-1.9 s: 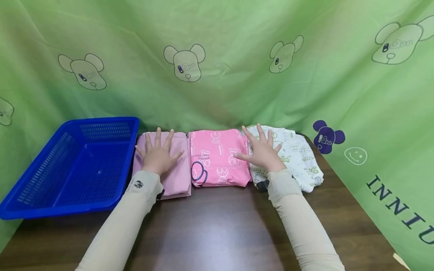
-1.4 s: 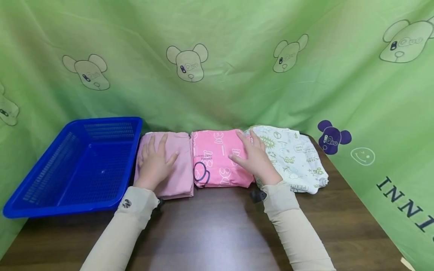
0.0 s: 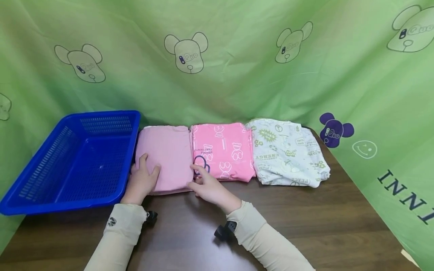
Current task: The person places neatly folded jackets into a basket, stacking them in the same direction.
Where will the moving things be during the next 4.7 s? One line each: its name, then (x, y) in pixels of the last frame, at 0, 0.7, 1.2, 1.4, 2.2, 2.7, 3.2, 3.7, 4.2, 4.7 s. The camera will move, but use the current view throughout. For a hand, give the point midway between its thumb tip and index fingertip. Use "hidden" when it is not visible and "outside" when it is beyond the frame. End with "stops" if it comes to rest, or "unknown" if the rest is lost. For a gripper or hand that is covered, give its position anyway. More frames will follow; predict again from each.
folded plain light pink jacket: (163, 157) (163, 158) (163, 158) (163, 158) (163, 157) (167, 156) (170, 152) (168, 147) (155, 139) (139, 135)
left hand: (163, 160) (160, 158) (162, 158) (162, 158) (165, 157) (167, 156) (167, 153) (163, 151) (149, 145) (130, 142)
right hand: (200, 174) (196, 163) (191, 158) (191, 158) (191, 161) (194, 158) (198, 154) (197, 150) (187, 148) (172, 144)

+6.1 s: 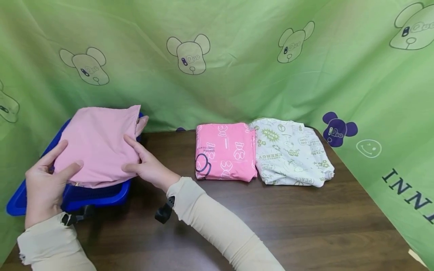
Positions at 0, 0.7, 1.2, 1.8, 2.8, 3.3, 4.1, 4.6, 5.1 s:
folded plain light pink jacket: (100, 145) (97, 151) (93, 166) stops
left hand: (85, 151) (84, 157) (63, 163) (80, 157) (113, 147) (144, 144) (193, 154) (205, 149) (208, 152)
right hand: (134, 150) (128, 158) (129, 169) (138, 168) (178, 161) (202, 153) (234, 139) (249, 139) (256, 145)

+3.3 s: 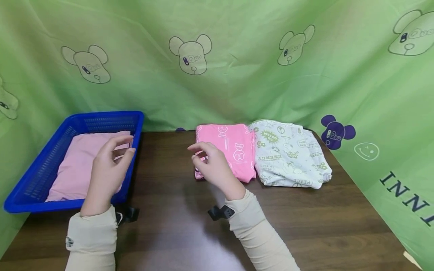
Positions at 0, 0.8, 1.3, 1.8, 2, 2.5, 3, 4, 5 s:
folded bright pink printed jacket: (225, 151) (225, 151) (225, 151) (224, 151) (224, 151) (222, 152) (217, 154) (214, 157) (214, 156)
left hand: (145, 142) (193, 154) (205, 149) (207, 153) (209, 155) (208, 156) (205, 155) stops
right hand: (203, 153) (234, 140) (249, 140) (256, 146) (257, 146) (251, 147) (246, 149) (240, 152) (240, 154)

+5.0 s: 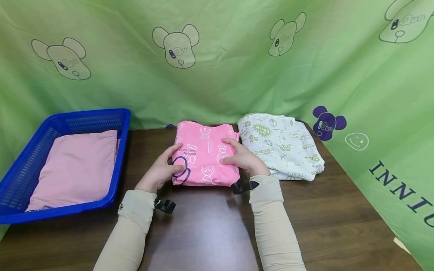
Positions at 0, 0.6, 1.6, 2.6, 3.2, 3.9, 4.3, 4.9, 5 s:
folded bright pink printed jacket: (205, 153) (204, 149) (192, 136) (173, 132) (164, 134) (156, 135) (142, 134) (122, 135) (119, 135)
left hand: (194, 155) (191, 151) (174, 138) (155, 135) (146, 133) (135, 136) (120, 136) (98, 139) (94, 140)
right hand: (233, 150) (232, 146) (224, 138) (208, 139) (200, 142) (191, 141) (180, 141) (165, 142) (163, 143)

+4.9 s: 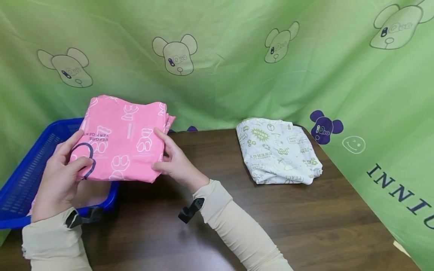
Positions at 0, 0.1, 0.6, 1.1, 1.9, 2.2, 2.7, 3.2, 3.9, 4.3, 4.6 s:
folded bright pink printed jacket: (122, 139) (119, 139) (104, 145) (93, 149) (75, 157) (77, 168) stops
left hand: (99, 144) (95, 145) (78, 148) (68, 153) (49, 161) (45, 169) (67, 157) (84, 150) (107, 144) (132, 143) (146, 146)
right hand: (164, 146) (162, 147) (147, 150) (138, 154) (126, 162) (124, 166) (126, 167) (141, 166) (174, 159) (193, 153) (206, 150)

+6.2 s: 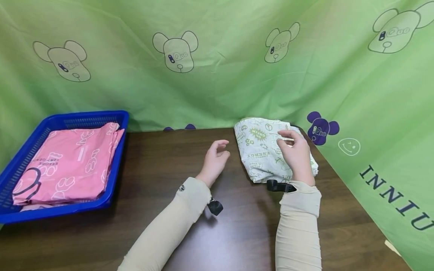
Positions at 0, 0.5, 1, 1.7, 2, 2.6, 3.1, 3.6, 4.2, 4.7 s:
folded white jacket with green print: (275, 150) (275, 150) (274, 150) (273, 152) (269, 154) (263, 156) (255, 158) (250, 160) (244, 158) (235, 156)
left hand: (240, 147) (252, 151) (258, 152) (258, 158) (257, 160) (250, 162) (241, 163) (236, 163) (229, 155) (219, 154)
right hand: (290, 136) (302, 142) (314, 149) (313, 154) (305, 154) (296, 156) (286, 155) (278, 161) (271, 160) (263, 156)

